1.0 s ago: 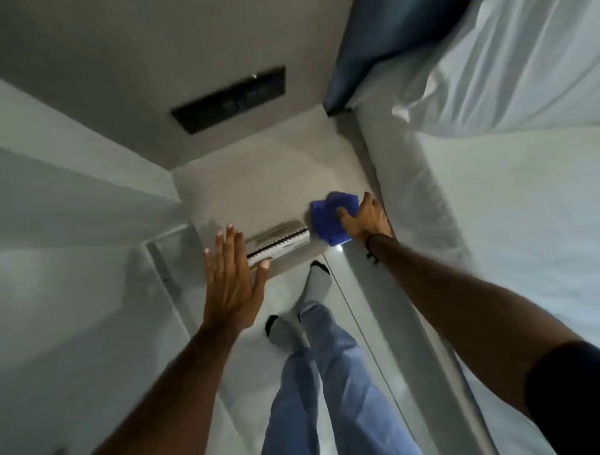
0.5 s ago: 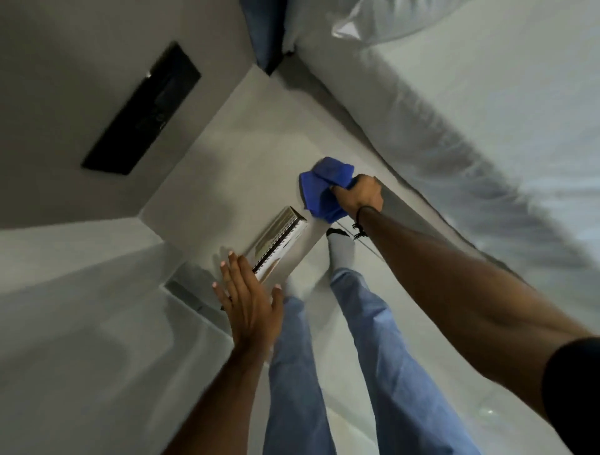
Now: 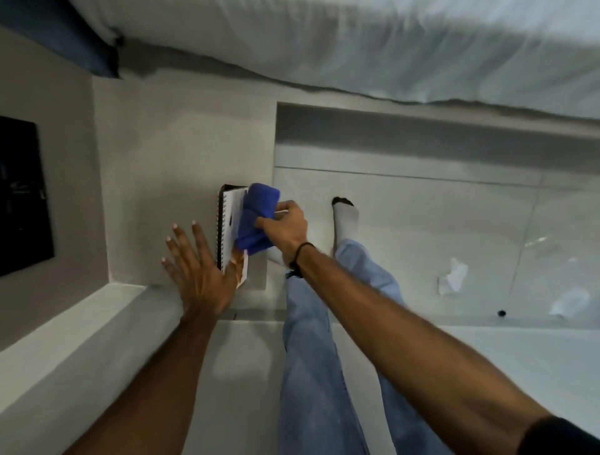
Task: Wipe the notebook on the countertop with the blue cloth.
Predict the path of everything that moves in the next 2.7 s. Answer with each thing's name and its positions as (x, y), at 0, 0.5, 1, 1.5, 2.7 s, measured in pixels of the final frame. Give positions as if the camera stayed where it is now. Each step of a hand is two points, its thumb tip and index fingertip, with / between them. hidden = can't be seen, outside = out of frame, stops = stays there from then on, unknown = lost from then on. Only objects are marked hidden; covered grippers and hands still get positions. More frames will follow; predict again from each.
blue cloth: (257, 218) (240, 210) (243, 217) (245, 193) (203, 154)
left hand: (236, 254)/(192, 228) (236, 257)/(195, 225) (236, 258)/(196, 226) (234, 260)/(196, 227) (217, 263)/(183, 275)
right hand: (256, 223)/(272, 212) (233, 210)/(256, 199) (235, 211)/(256, 203) (248, 179)/(265, 183) (208, 172)/(223, 185)

